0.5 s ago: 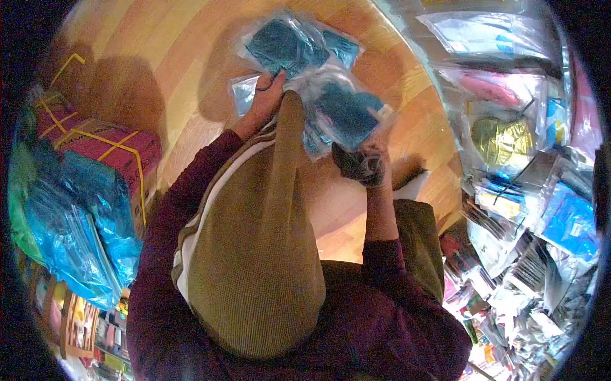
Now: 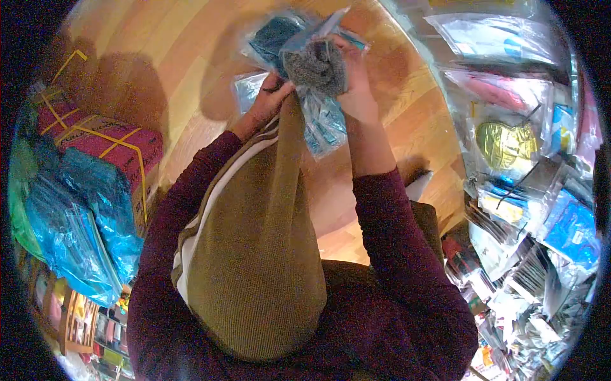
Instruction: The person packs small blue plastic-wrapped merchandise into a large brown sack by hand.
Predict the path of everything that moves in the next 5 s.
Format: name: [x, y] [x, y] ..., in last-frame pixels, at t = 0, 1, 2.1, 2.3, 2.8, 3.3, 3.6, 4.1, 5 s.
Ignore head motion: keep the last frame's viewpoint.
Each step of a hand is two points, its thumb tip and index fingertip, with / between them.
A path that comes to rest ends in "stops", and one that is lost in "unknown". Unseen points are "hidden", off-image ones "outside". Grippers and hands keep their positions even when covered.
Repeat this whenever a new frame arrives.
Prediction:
gray knit glove: [314, 67] [291, 74] [295, 43] [275, 35] [375, 3] [336, 86] [329, 65] [332, 121] [330, 130]
stack of blue plastic-wrapped packets: [275, 41] [275, 40] [293, 35] [308, 35] [327, 52] [296, 38] stops
blue plastic-wrapped packet: [315, 36] [273, 38] hidden hidden hidden hidden hidden hidden hidden
left hand: [291, 82]/[296, 71] [281, 72]/[285, 74] [306, 92]/[306, 87] [306, 83]/[306, 74] [299, 91]/[301, 86] [291, 81]/[290, 83] [291, 76]/[290, 78] [288, 77]/[289, 78] [291, 73]/[290, 72]
right hand: [314, 66]/[312, 51] [290, 90]/[296, 81] [301, 48]/[301, 34] [271, 57]/[274, 43] outside [341, 104]/[342, 89] [326, 77]/[331, 63] [340, 123]/[342, 113] [335, 145]/[336, 136]

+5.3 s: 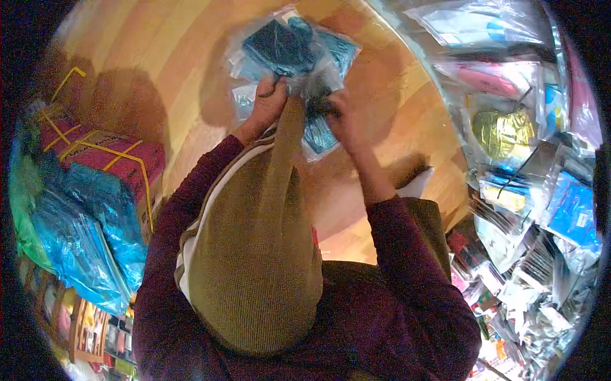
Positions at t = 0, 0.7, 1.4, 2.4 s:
gray knit glove: [321, 105] [359, 130] [321, 184] [346, 119]
blue plastic-wrapped packet: [318, 100] [324, 111] [322, 118] [344, 79]
left hand: [284, 80]/[284, 81] [284, 81]/[285, 78] [285, 82]/[286, 77] [299, 86]/[296, 71]
right hand: [330, 113]/[328, 104] [356, 136]/[359, 129] [322, 161]/[309, 168] [359, 97]/[352, 95]

